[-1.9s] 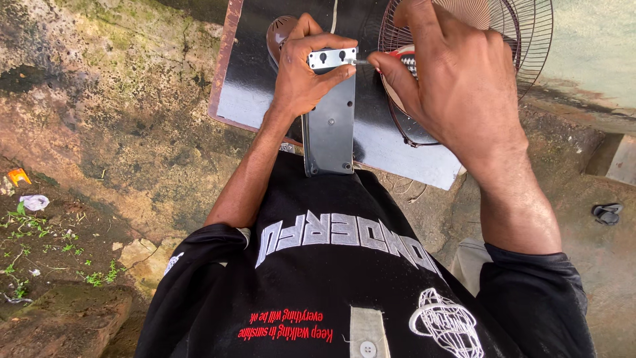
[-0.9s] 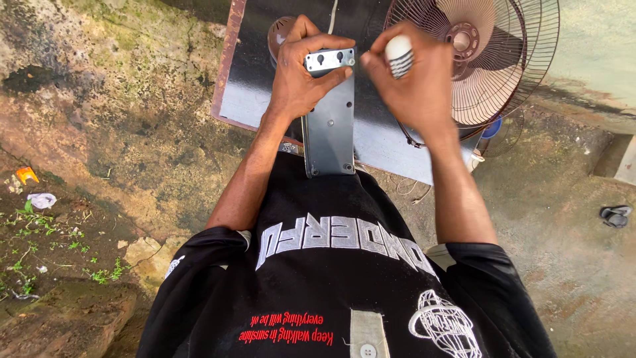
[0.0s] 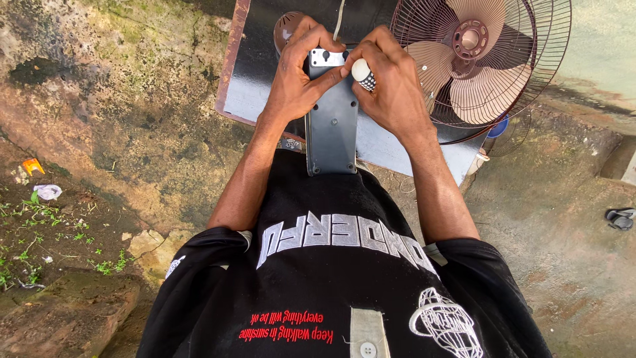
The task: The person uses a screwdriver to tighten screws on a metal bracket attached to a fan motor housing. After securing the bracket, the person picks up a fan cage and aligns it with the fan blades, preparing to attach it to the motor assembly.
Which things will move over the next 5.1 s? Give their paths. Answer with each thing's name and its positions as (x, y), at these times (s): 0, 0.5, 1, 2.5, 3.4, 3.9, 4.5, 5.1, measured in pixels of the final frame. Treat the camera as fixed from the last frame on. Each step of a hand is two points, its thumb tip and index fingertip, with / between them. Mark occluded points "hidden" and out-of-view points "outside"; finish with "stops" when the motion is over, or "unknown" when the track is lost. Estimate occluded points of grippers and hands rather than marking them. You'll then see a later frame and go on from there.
stars-and-stripes screwdriver: (365, 76) (370, 76) (397, 64) (390, 61) (386, 54) (403, 58) (403, 58) (395, 58)
small silver screw: hidden hidden (355, 66) hidden hidden hidden (370, 46) (362, 54)
left hand: (351, 73)/(340, 55) (341, 69)/(338, 51) (342, 71)/(342, 63) (338, 67)/(333, 45) stops
right hand: (356, 79)/(352, 68) (356, 81)/(353, 68) (357, 61)/(370, 54) (355, 49)/(360, 50) (351, 47)/(361, 44) (375, 53)/(372, 45) (363, 53)/(373, 44) (357, 60)/(367, 52)

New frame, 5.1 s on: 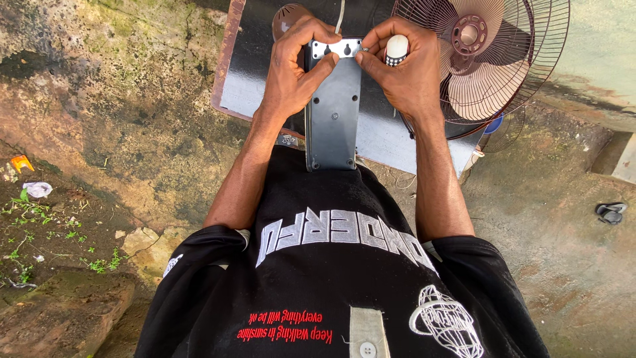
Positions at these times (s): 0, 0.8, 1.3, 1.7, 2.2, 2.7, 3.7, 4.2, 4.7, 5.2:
stars-and-stripes screwdriver: (396, 53) (404, 54) (401, 56) (399, 55) (393, 47) (407, 48) (418, 30) (412, 49) (397, 45) (388, 59)
small silver screw: (363, 48) (374, 34) (366, 37) (361, 44) (360, 46) (355, 42) (354, 43) (354, 47) (353, 49) (358, 54)
left hand: (337, 56)/(335, 47) (337, 58)/(334, 48) (338, 58)/(334, 50) (339, 58)/(335, 49) (340, 60)/(338, 49) (333, 55)/(330, 49) (330, 55)/(350, 41) (332, 56)/(351, 40) (333, 58)/(353, 38) (337, 63)/(357, 44)
right hand: (357, 54)/(367, 46) (376, 38)/(376, 31) (368, 41)/(370, 36) (366, 45)/(366, 41) (363, 42)/(364, 40) (381, 35)/(400, 16) (423, 8)/outside (385, 33)/(414, 16) (387, 60)/outside (380, 75)/(408, 19)

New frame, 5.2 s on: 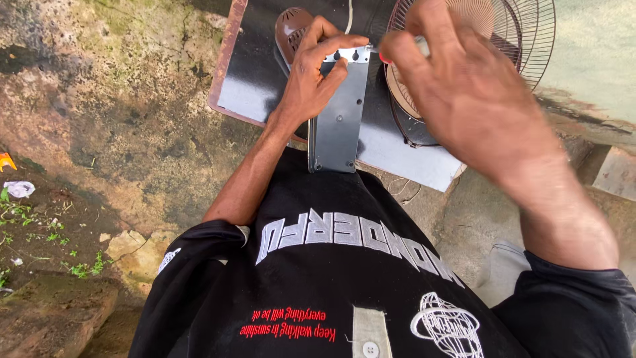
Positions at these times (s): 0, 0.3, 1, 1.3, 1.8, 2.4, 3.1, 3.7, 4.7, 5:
stars-and-stripes screwdriver: (397, 52) (395, 47) (392, 43) (399, 41) (404, 37) (409, 39) (411, 45) (411, 31) (405, 52) (409, 48)
small silver screw: (369, 47) (364, 50) (365, 46) (363, 45) (363, 46) (361, 47) (355, 45) (356, 45) (361, 49) (362, 51)
left hand: (342, 62)/(362, 44) (340, 62)/(361, 44) (338, 59)/(357, 40) (336, 60)/(356, 41) (338, 61)/(356, 42) (335, 62)/(357, 43) (316, 43)/(329, 25) (314, 41)/(325, 28) (317, 46)/(328, 42) (318, 45)/(329, 41)
right hand: (390, 67)/(417, 14) (385, 60)/outside (378, 51)/(418, 3) (393, 55)/outside (401, 41)/outside (400, 57)/outside (419, 56)/(439, 3) (417, 50)/(453, 3) (404, 66)/(427, 34) (405, 60)/(434, 11)

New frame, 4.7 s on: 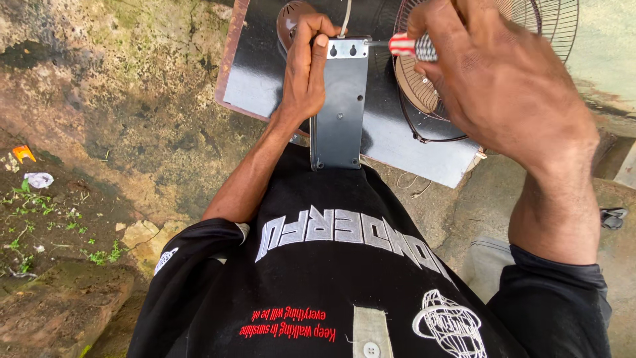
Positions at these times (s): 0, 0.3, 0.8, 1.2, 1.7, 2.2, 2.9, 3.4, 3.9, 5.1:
stars-and-stripes screwdriver: (411, 46) (417, 41) (429, 38) (534, 49) (439, 71) (439, 68) (367, 38) (355, 36) (351, 24) (405, 15)
metal keyhole bracket: (345, 49) (345, 50) (344, 45) (342, 43) (345, 45) (340, 43) (329, 45) (323, 44) hidden (348, 45)
left hand: (321, 38)/(333, 34) (323, 37)/(333, 33) (318, 35)/(328, 30) (313, 35)/(325, 20) (319, 36)/(329, 29) (309, 40)/(325, 30) (327, 45)/(327, 37) (327, 46)/(327, 36) (329, 44)/(329, 37) (333, 43)/(332, 37)
right hand: (411, 61)/(435, 27) (412, 54)/(444, 2) (426, 43)/(461, 29) (582, 27)/(574, 23) (427, 74)/(443, 70) (427, 66)/(437, 63) (334, 42)/(337, 34) (325, 43)/(329, 37) (326, 36)/(343, 21) (408, 13)/outside

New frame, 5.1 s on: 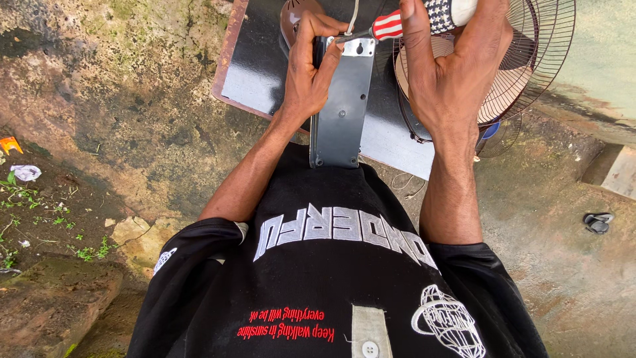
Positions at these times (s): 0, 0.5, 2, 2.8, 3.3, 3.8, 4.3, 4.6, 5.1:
stars-and-stripes screwdriver: (412, 20) (410, 25) (394, 44) (388, 56) (391, 46) (401, 49) (390, 54) (398, 58) (378, 60)
metal keyhole bracket: (351, 47) (353, 49) (361, 54) (359, 54) (364, 55) stops
small silver screw: (331, 41) (331, 43) (341, 47) (340, 47) (346, 48) stops
left hand: (336, 44)/(335, 37) (342, 45)/(337, 41) (351, 49)/(345, 36) (348, 48)/(343, 36) (352, 51)/(348, 37) (351, 50)/(347, 35) (353, 50)/(349, 32) (350, 52)/(349, 31) (354, 52)/(352, 36)
right hand: (415, 18)/outside (402, 17)/outside (395, 68)/(416, 14) (398, 83)/(413, 43) (391, 71)/(420, 26) (401, 65)/(430, 26) (387, 75)/(410, 27) (402, 63)/(434, 18) (380, 76)/(405, 44)

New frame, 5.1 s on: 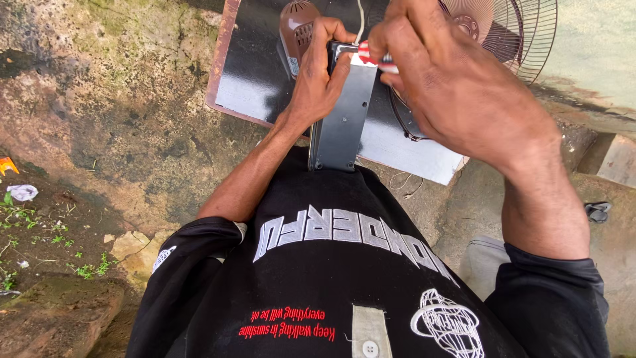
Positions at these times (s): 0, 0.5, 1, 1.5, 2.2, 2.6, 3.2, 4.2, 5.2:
stars-and-stripes screwdriver: (372, 54) (378, 50) (392, 46) (384, 51) (365, 59) (369, 50) (383, 52) (438, 55) (422, 86)
metal keyhole bracket: (358, 58) (360, 58) (362, 59) (362, 61) (345, 55) (356, 59) (355, 58) (351, 56) (339, 48)
left hand: (348, 52)/(345, 37) (352, 51)/(347, 34) (353, 56)/(350, 39) (350, 55)/(347, 39) (349, 55)/(336, 34) (359, 60)/(346, 37) (359, 60)/(346, 35) (352, 60)/(341, 39) (346, 60)/(338, 37)
right hand: (374, 69)/(396, 37) (376, 62)/(402, 25) (391, 62)/(422, 25) (384, 56)/(422, 15) (381, 75)/(393, 48) (381, 60)/(394, 20) (380, 72)/(432, 25) (431, 71)/(453, 42) (416, 92)/(424, 81)

